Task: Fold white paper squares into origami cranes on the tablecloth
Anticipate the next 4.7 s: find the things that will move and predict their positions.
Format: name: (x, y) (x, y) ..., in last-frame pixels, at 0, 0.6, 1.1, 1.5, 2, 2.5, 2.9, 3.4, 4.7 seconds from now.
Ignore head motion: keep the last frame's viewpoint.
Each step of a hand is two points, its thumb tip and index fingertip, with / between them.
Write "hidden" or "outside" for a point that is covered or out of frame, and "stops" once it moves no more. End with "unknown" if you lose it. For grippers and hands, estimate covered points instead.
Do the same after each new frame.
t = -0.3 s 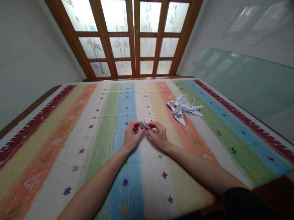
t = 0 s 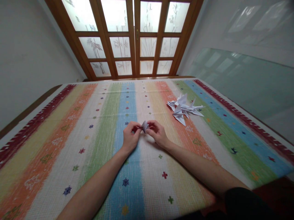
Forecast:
white origami paper crane: (144, 127) (144, 127) (144, 126) (144, 127) (144, 126) (146, 122) (146, 121) (150, 122) (145, 134)
left hand: (141, 128)/(141, 128) (142, 130)/(141, 131) (137, 129)/(138, 131) (144, 129)/(142, 131) (138, 125)/(135, 125) (137, 123)/(131, 121) (137, 123)/(132, 120) (141, 127)/(140, 122) (146, 130)/(147, 132)
right hand: (145, 130)/(145, 125) (148, 125)/(149, 128) (150, 124)/(149, 127) (147, 128)/(150, 128) (150, 122)/(152, 124) (156, 116)/(157, 118) (157, 116)/(159, 115) (159, 114)/(162, 113) (149, 129)/(144, 129)

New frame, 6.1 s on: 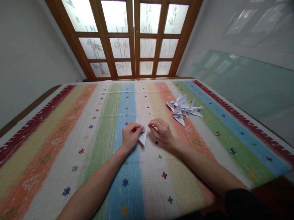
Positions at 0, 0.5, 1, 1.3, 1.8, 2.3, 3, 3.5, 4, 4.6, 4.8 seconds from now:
white origami paper crane: (143, 135) (145, 134) (144, 131) (142, 132) (150, 126) (144, 123) (145, 122) (151, 117) (165, 107) stops
left hand: (143, 127)/(144, 130) (145, 129)/(144, 128) (141, 126)/(141, 129) (140, 125)/(140, 127) (142, 126)/(141, 125) (139, 125)/(139, 128) (132, 120)/(130, 124) (130, 118)/(128, 123) (127, 117)/(127, 122) (124, 132)/(117, 106) (142, 160)/(140, 134)
right hand: (150, 126)/(148, 128) (149, 127)/(146, 126) (149, 125)/(149, 127) (151, 121)/(149, 118) (154, 118)/(155, 120) (153, 120)/(155, 121) (155, 118)/(155, 121) (160, 111)/(162, 117) (170, 111)/(173, 115) (181, 128)/(167, 104) (156, 163)/(145, 137)

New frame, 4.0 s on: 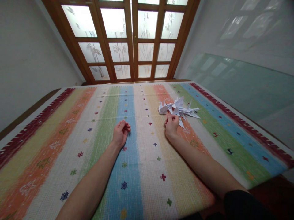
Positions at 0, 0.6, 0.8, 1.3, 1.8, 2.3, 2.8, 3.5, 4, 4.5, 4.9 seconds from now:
white origami paper crane: (163, 109) (163, 109) (163, 109) (163, 109) (163, 109) (142, 124) (141, 125) (140, 125) (139, 127) (144, 124) (152, 119)
left hand: (126, 120)/(126, 125) (123, 134)/(116, 109) (140, 162)/(139, 137) (140, 163)/(139, 138) (139, 140)/(137, 144) (145, 130)/(137, 123) (143, 130)/(138, 127) (144, 129)/(139, 128) (140, 128)/(136, 119) (144, 130)/(143, 129) (146, 134)/(147, 134)
right hand: (168, 113)/(171, 117) (178, 130)/(165, 106) (154, 166)/(143, 139) (153, 166)/(143, 140) (156, 112)/(167, 104) (144, 126)/(145, 120) (143, 129)/(146, 123) (143, 128)/(145, 125) (142, 130)/(142, 126) (146, 123)/(149, 125) (155, 116)/(158, 118)

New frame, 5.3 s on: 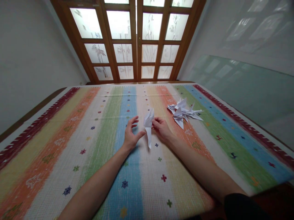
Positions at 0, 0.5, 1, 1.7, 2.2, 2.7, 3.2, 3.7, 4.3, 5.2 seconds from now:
white origami paper crane: (149, 123) (144, 130) (143, 131) (144, 124) (145, 123) (147, 125) (147, 130) (144, 130) stops
left hand: (145, 131)/(138, 117) (147, 132)/(139, 117) (146, 131)/(142, 122) (144, 127)/(143, 127) (144, 127)/(141, 118) (144, 128)/(142, 125) (147, 134)/(141, 133) (144, 128)/(141, 122) (143, 127)/(140, 126) (144, 131)/(143, 131)
right hand: (152, 120)/(153, 121) (146, 127)/(149, 128) (146, 129)/(147, 129) (150, 123)/(149, 122) (150, 122)/(148, 128) (145, 129)/(146, 129) (147, 130)/(153, 132) (147, 127)/(150, 122) (146, 130)/(150, 125) (145, 131)/(151, 131)

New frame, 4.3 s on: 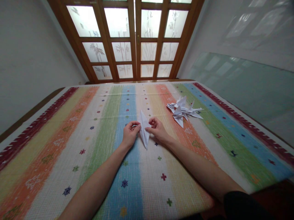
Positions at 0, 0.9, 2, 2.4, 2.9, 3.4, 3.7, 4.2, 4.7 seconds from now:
left hand: (142, 126)/(139, 125) (144, 131)/(142, 130) (144, 128)/(139, 129) (146, 128)/(141, 129) (141, 125)/(136, 126) (140, 126)/(136, 118) (139, 126)/(136, 118) (136, 125)/(139, 118) (139, 127)/(143, 127)
right hand: (145, 129)/(150, 124) (144, 130)/(150, 130) (146, 128)/(147, 125) (146, 132)/(146, 125) (145, 126)/(151, 125) (149, 123)/(149, 120) (148, 123)/(150, 120) (148, 124)/(149, 122) (147, 125)/(149, 121)

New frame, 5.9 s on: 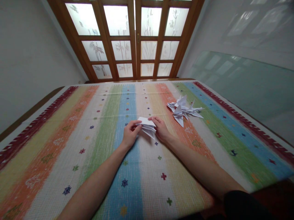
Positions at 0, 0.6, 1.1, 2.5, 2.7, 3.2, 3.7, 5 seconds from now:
white origami paper crane: (147, 126) (142, 127) (143, 123) (142, 128) (141, 127) (142, 126) (146, 129) (140, 131)
left hand: (141, 126)/(141, 123) (135, 122)/(135, 125) (143, 128)/(141, 127) (141, 126)/(138, 129) (139, 123)/(135, 123) (129, 124)/(125, 114) (144, 141)/(149, 140) (121, 126)/(119, 120)
right hand: (151, 118)/(150, 120) (145, 126)/(148, 122) (146, 129)/(144, 127) (148, 123)/(148, 122) (150, 120)/(151, 119) (155, 121)/(152, 121) (154, 121)/(152, 121) (154, 129)/(151, 122)

